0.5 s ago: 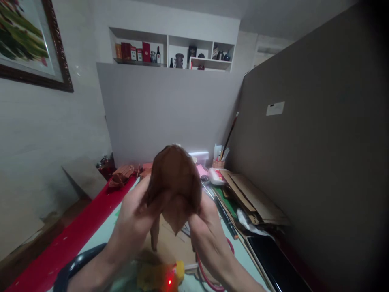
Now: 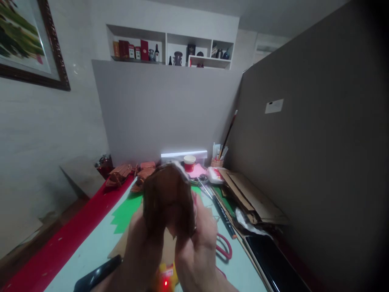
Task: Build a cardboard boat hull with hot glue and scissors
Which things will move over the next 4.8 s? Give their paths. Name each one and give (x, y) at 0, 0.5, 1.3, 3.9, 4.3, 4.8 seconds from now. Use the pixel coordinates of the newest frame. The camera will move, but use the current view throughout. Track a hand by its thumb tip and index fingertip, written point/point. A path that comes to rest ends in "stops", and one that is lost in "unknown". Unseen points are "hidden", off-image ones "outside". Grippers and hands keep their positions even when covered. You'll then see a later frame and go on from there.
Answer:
cardboard boat hull with red and white print: (170, 199) (175, 189) (170, 231) (135, 226) (131, 226) (122, 230)
left hand: (170, 207)/(165, 227) (173, 185)/(173, 179) (163, 212)/(169, 208) (130, 169)/(139, 168) (113, 190)/(119, 166) (106, 181)/(119, 163)
right hand: (176, 213)/(170, 207) (178, 195)/(168, 185) (177, 213)/(160, 196) (136, 264)/(137, 218) (153, 255)/(144, 208) (144, 267)/(138, 216)

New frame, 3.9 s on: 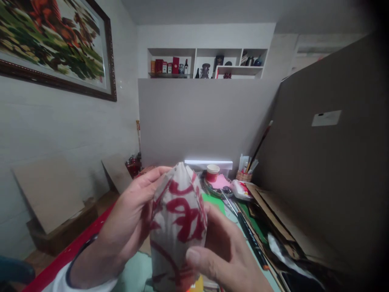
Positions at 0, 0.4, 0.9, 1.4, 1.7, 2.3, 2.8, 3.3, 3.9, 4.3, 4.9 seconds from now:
cardboard boat hull with red and white print: (179, 225) (178, 224) (171, 226) (173, 226) (172, 221) (178, 226) (192, 219) (167, 221) (209, 272) (197, 286) (154, 287)
left hand: (175, 174)/(180, 174) (167, 190)/(167, 170) (164, 183)/(165, 167) (176, 200)/(172, 175) (172, 204)/(168, 177) (166, 200)/(168, 185) (175, 204)/(180, 185) (158, 197)/(158, 201) (170, 276)/(201, 259) outside (139, 247)/(154, 207)
right hand: (184, 260)/(178, 218) (197, 257)/(185, 211) (190, 265)/(179, 217) (186, 250)/(182, 216) (182, 253)/(188, 217) (202, 235)/(191, 211) (211, 211)/(196, 199) (192, 222)/(181, 197) (228, 227)/(207, 218) unknown

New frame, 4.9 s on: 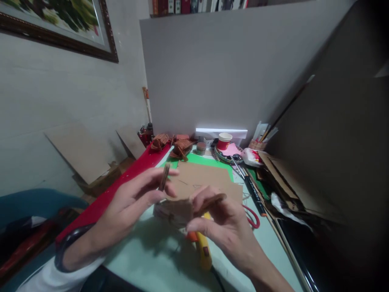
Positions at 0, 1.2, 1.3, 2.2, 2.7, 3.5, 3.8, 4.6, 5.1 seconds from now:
cardboard boat hull with red and white print: (178, 209) (177, 222) (169, 207) (189, 222) (184, 215) (164, 209) (159, 193) (164, 182) (164, 188)
left hand: (165, 182)/(173, 159) (181, 244)/(169, 184) (178, 227)/(168, 171) (178, 240)/(190, 196) (184, 191)/(183, 205) (154, 198)/(142, 220) (158, 184)/(152, 197) (164, 176)/(161, 177) (160, 179)/(165, 173)
right hand: (183, 220)/(195, 217) (180, 210)/(179, 235) (174, 213)/(175, 224) (195, 213)/(190, 220) (191, 215)/(191, 218) (165, 214)/(167, 226) (161, 195)/(168, 209) (166, 176)/(167, 184) (170, 179)/(171, 195)

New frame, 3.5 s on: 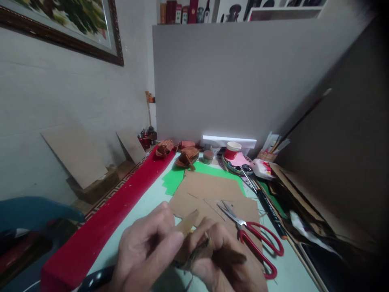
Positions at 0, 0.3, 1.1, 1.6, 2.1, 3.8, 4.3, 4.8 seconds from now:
cardboard boat hull with red and white print: (191, 245) (181, 220) (186, 206) (185, 212) (182, 218) (180, 219) (165, 217) (171, 232)
left hand: (176, 229)/(160, 258) (181, 209)/(173, 226) (186, 197)/(181, 197) (178, 199)/(186, 193) (172, 205)/(189, 197) (170, 197)/(168, 197) (140, 182)/(144, 185) (153, 192)/(155, 196)
right hand: (199, 258)/(196, 270) (184, 223)/(191, 241) (190, 198)/(189, 207) (192, 201)/(193, 221) (189, 208)/(191, 229) (212, 209)/(203, 215) (218, 204)/(218, 222) (193, 216)/(187, 215)

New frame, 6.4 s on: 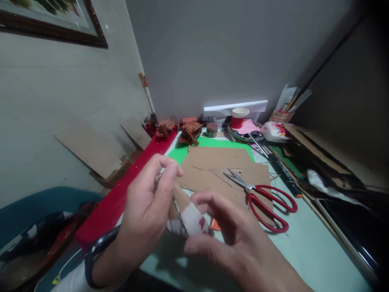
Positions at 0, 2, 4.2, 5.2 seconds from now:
cardboard boat hull with red and white print: (182, 213) outside (189, 263) outside
right hand: (175, 239)/(185, 212) outside outside unknown

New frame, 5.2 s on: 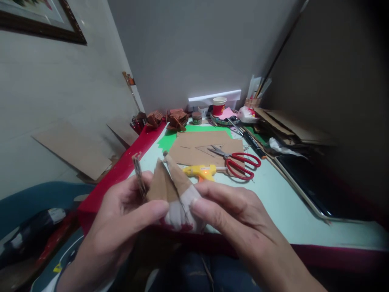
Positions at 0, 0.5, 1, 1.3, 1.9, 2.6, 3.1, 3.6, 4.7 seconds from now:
cardboard boat hull with red and white print: (172, 197) (176, 191) (173, 196) (171, 199) (164, 208) (170, 219) hidden (180, 197) (172, 178)
left hand: (166, 201)/(164, 187) (167, 188)/(166, 175) unknown
right hand: (189, 197)/(195, 225) (193, 193)/(202, 225) (243, 176)/(245, 208) (217, 196)/(222, 229) unknown

